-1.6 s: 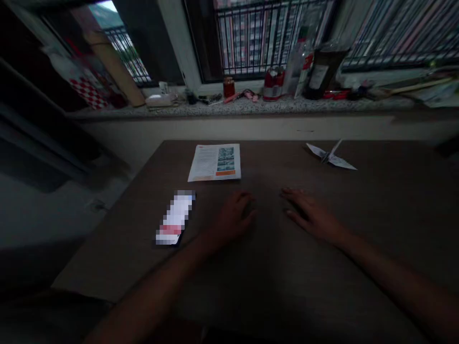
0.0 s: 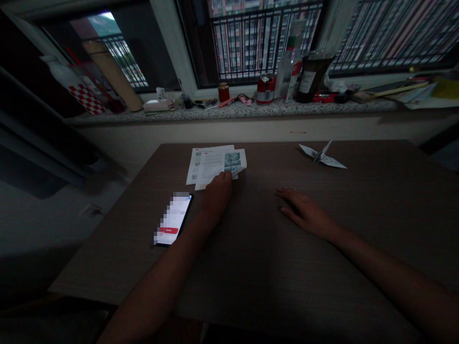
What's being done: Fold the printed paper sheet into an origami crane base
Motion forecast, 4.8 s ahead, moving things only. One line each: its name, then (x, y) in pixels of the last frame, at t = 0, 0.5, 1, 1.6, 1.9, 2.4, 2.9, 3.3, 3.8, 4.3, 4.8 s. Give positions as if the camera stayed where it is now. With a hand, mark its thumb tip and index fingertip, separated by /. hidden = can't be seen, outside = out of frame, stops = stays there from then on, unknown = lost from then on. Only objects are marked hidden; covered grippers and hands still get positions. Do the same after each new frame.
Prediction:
printed paper sheet with photos: (220, 168) (257, 190) (265, 206) (264, 210) (273, 216) (274, 217) (272, 216) (268, 213) stops
left hand: (228, 180)/(230, 180) (256, 218)/(259, 219) (267, 238)/(267, 228) (262, 227)/(256, 201) (266, 230)/(265, 207) (267, 229)/(267, 200) (271, 235)/(264, 200) (265, 230)/(260, 197) (266, 231)/(260, 197) (265, 232)/(262, 198) (265, 251)/(273, 215)
right hand: (282, 210)/(275, 195) (292, 199)/(287, 182) (281, 212)/(272, 199) (279, 214)/(272, 201) (275, 217)/(268, 196) (281, 213)/(278, 190) (281, 212)/(278, 190) (284, 214)/(281, 196) (296, 234)/(285, 215) (299, 247)/(284, 216) (298, 245)/(284, 216)

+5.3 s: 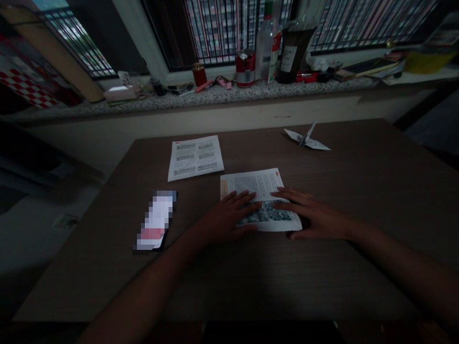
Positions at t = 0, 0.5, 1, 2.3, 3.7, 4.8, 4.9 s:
left hand: (256, 231)/(263, 205) (252, 239)/(261, 210) (246, 226)/(255, 212) (252, 238)/(256, 206) (246, 210)/(247, 196) (242, 200)/(242, 187) (241, 200)/(241, 186)
right hand: (291, 238)/(273, 207) (290, 217)/(276, 213) (289, 209)/(275, 203) (287, 221)/(275, 206) (281, 198)/(278, 196) (277, 191)/(274, 184) (277, 192)/(276, 186)

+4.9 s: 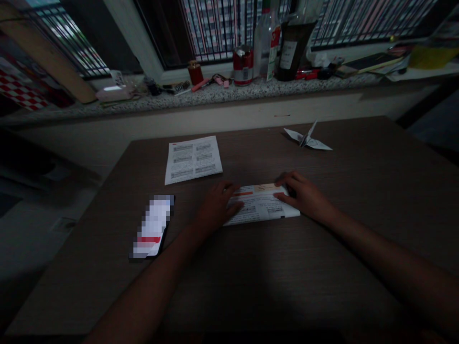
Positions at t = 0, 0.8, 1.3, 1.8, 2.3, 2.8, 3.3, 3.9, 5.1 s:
printed paper sheet with photos: (260, 204) (260, 208) (261, 207) (260, 205) (260, 205) (259, 205) (260, 205) (260, 208) (274, 227)
left hand: (240, 203)/(241, 188) (231, 205)/(232, 191) (231, 202)/(230, 193) (230, 197)/(230, 193) (231, 195)/(230, 193) (231, 195)/(229, 193) (231, 195)/(230, 195) (230, 197)/(229, 197) (245, 202)/(241, 189)
right hand: (277, 194)/(276, 188) (279, 201)/(281, 190) (279, 197)/(283, 190) (278, 193)/(283, 189) (277, 191)/(283, 190) (277, 191)/(283, 189) (277, 192)/(278, 191) (281, 196)/(283, 195) (258, 202)/(264, 206)

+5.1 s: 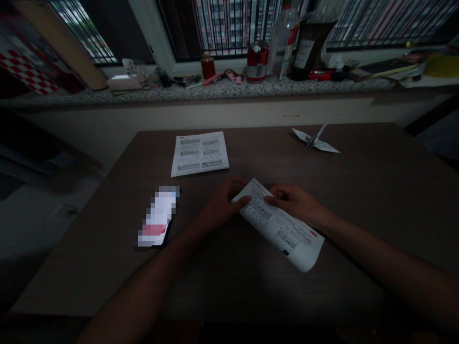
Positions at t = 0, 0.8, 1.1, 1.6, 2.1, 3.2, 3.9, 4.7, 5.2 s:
printed paper sheet with photos: (279, 225) (279, 241) (280, 241) (279, 241) (278, 241) (278, 229) (280, 226) (279, 222) (280, 222)
left hand: (252, 199)/(247, 185) (254, 205)/(257, 193) (256, 205)/(258, 193) (256, 205)/(258, 194) (256, 205)/(258, 193) (244, 184)/(248, 189) (249, 190)/(253, 194) (254, 196)/(259, 204) (255, 197)/(258, 203)
right hand: (264, 199)/(269, 203) (263, 193)/(264, 197) (263, 191)/(264, 197) (263, 192)/(264, 197) (264, 192)/(265, 197) (276, 181)/(276, 187) (277, 179)/(278, 186) stops

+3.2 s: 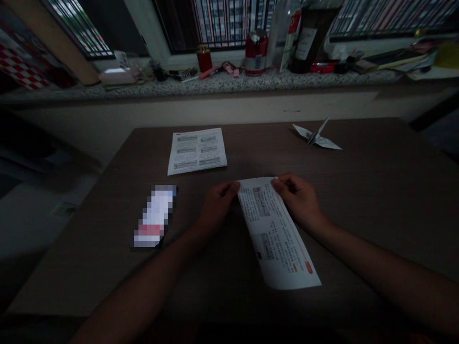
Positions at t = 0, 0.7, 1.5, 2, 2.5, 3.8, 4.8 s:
printed paper sheet with photos: (275, 229) (276, 227) (276, 222) (276, 222) (280, 216) (280, 204) (282, 191)
left hand: (240, 183)/(245, 188) (246, 189)/(250, 193) (251, 196)/(255, 204) (251, 197)/(255, 202) (256, 200)/(259, 206) (264, 211)/(265, 214) (262, 212)/(261, 217)
right hand: (273, 181)/(274, 186) (274, 178)/(275, 185) (276, 176)/(276, 182) (276, 176)/(277, 182) (280, 172)/(280, 178) (288, 164)/(288, 170) (298, 157)/(298, 163)

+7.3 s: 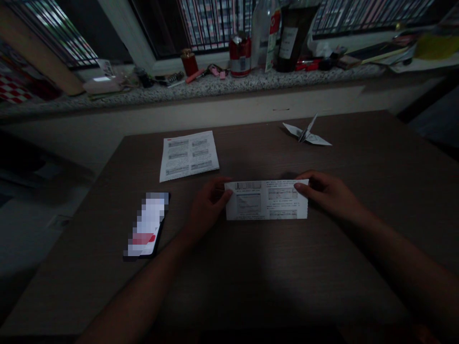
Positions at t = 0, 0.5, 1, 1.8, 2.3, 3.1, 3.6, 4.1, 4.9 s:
left hand: (231, 191)/(231, 182) (231, 191)/(231, 184) (230, 192)/(231, 185) (230, 195)/(233, 189) (230, 195)/(233, 188) (229, 195)/(232, 189) (231, 200)/(242, 193) (256, 211)/(255, 192) (255, 212)/(256, 193)
right hand: (294, 185)/(294, 184) (294, 186)/(293, 184) (294, 186)/(292, 183) (287, 191)/(282, 188) (286, 192)/(282, 187) (286, 192)/(281, 189) (285, 193)/(280, 190) (285, 194)/(280, 191) (258, 217)/(253, 191)

